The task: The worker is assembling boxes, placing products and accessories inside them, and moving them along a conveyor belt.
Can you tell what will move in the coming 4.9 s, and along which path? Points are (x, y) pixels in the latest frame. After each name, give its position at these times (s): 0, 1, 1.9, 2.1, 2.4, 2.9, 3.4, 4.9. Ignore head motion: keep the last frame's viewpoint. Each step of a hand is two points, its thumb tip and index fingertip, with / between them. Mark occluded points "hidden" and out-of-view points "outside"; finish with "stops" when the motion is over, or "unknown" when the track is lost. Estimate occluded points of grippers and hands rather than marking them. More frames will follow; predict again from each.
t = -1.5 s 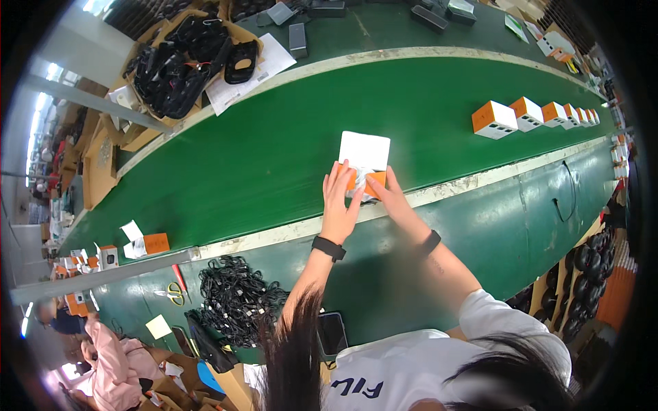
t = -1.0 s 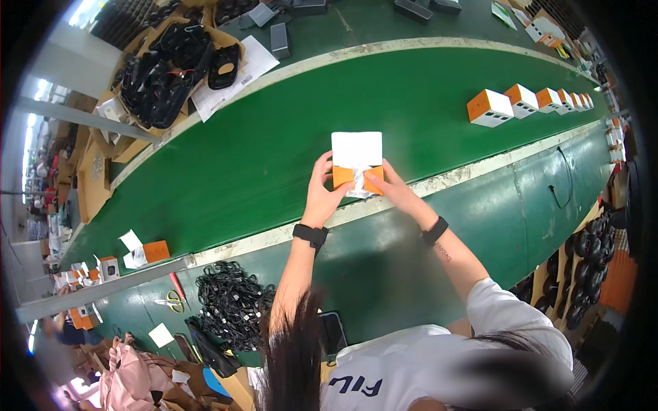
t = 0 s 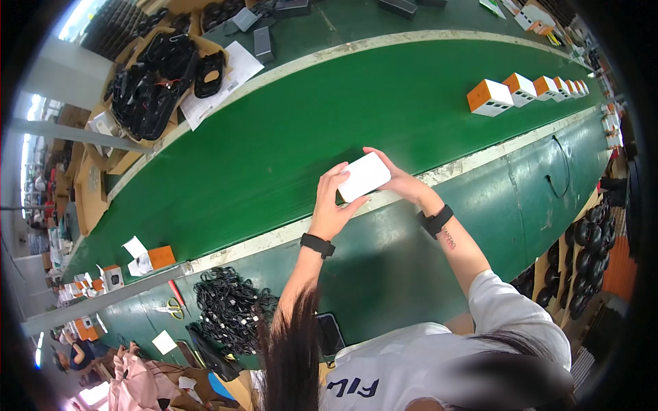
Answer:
white and orange product box: (363, 178) (376, 180) (389, 172) (379, 179) (428, 132) (459, 103) (486, 101) (486, 101)
white and orange product box: (153, 259) (153, 259) (153, 259) (153, 259) (153, 259) (177, 248) (221, 228) (343, 196)
left hand: (361, 195)/(351, 176) (384, 189)/(382, 170) (391, 192)/(396, 177) (385, 196)/(392, 179) (288, 214)/(277, 199) (182, 250)/(169, 249) (226, 221)/(223, 228) (320, 207)/(310, 183)
right hand: (372, 187)/(366, 149) (406, 169)/(391, 140) (413, 159)/(406, 136) (406, 179)/(401, 143) (444, 141)/(444, 113) (464, 114)/(466, 87) (376, 179)/(372, 159) (339, 192)/(321, 176)

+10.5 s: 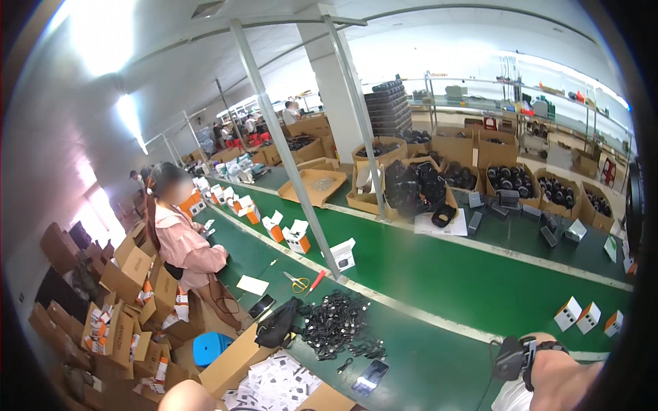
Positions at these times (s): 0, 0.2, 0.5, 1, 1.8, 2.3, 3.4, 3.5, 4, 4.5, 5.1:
white and orange product box: (343, 256) (343, 256) (343, 256) (343, 256) (354, 263) (372, 272) (447, 292) (456, 292) (463, 295) (475, 295) (480, 300)

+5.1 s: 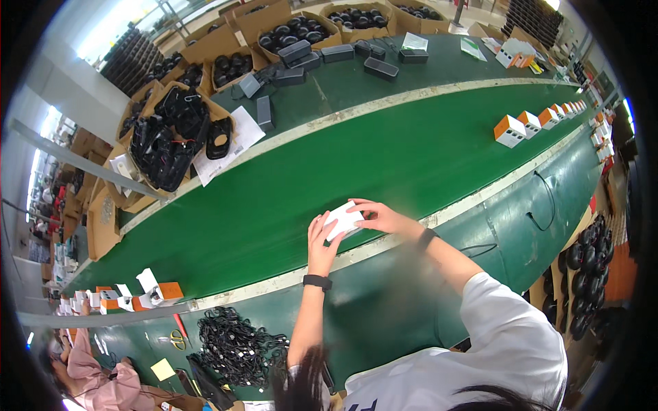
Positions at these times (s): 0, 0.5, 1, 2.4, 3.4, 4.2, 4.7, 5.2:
white and orange product box: (343, 222) (351, 213) (354, 215) (423, 166) stops
white and orange product box: (162, 293) (162, 293) (162, 293) (278, 234) (315, 237) (336, 226) (419, 156) (419, 156)
left hand: (341, 235)/(337, 222) (351, 234)/(348, 221) (355, 236)/(348, 219) (283, 244)/(282, 247) (315, 250)/(302, 228) (325, 252)/(318, 234) (266, 313)/(259, 307) (282, 369)/(275, 365)
right hand: (358, 226)/(349, 212) (369, 223)/(359, 213) (381, 219)/(372, 205) (300, 240)/(299, 220) (330, 244)/(317, 233) (352, 236)/(341, 222) (428, 164)/(418, 149) (191, 293)/(174, 287)

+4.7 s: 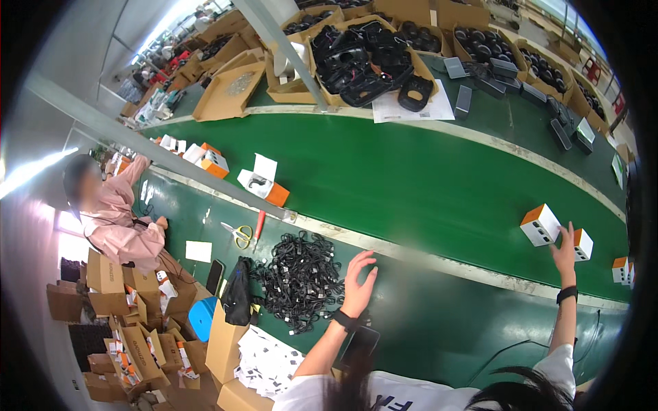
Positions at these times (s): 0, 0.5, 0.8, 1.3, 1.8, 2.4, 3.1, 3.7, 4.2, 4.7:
white and orange product box: (266, 187) (266, 187) (273, 188) (428, 223) (473, 228) (484, 233) (496, 236) (545, 233) (580, 237) (580, 237)
left hand: (376, 271)/(375, 262) (359, 333)/(358, 326) (340, 333)/(338, 328) (395, 254)/(377, 232) (445, 232)/(444, 227) (460, 242)/(460, 218) (474, 253)/(482, 239) (428, 245)/(427, 230) (377, 281)/(376, 269) (341, 336)/(340, 331)
right hand: (556, 242)/(558, 225) (302, 205)/(289, 189) (294, 193)/(292, 195) (453, 232)/(445, 228) (462, 239)/(468, 233) (474, 239)/(480, 224) (486, 255)/(489, 239) (545, 248)/(552, 232) (456, 215)/(450, 201) (263, 178)/(253, 164)

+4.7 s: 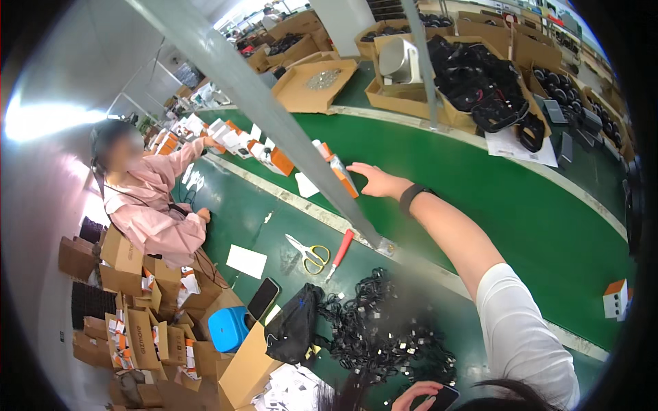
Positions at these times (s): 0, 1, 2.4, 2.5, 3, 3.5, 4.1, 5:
white and orange product box: (334, 173) (509, 237) (553, 264) (556, 264) (568, 266) (571, 271) (599, 280) hidden
left hand: (435, 401)/(437, 395) (487, 308)/(471, 284) (534, 273)/(539, 255) (532, 274)/(537, 256) (538, 278)/(547, 265) (541, 291)/(550, 278) (510, 313)/(518, 297) (490, 391)/(496, 382)
right hand: (359, 190)/(348, 170) (495, 256)/(499, 240) (545, 266)/(544, 246) (552, 274)/(549, 254) (559, 278)/(559, 262) (557, 291)/(559, 273) (600, 295)/(605, 280) (413, 204)/(420, 165)

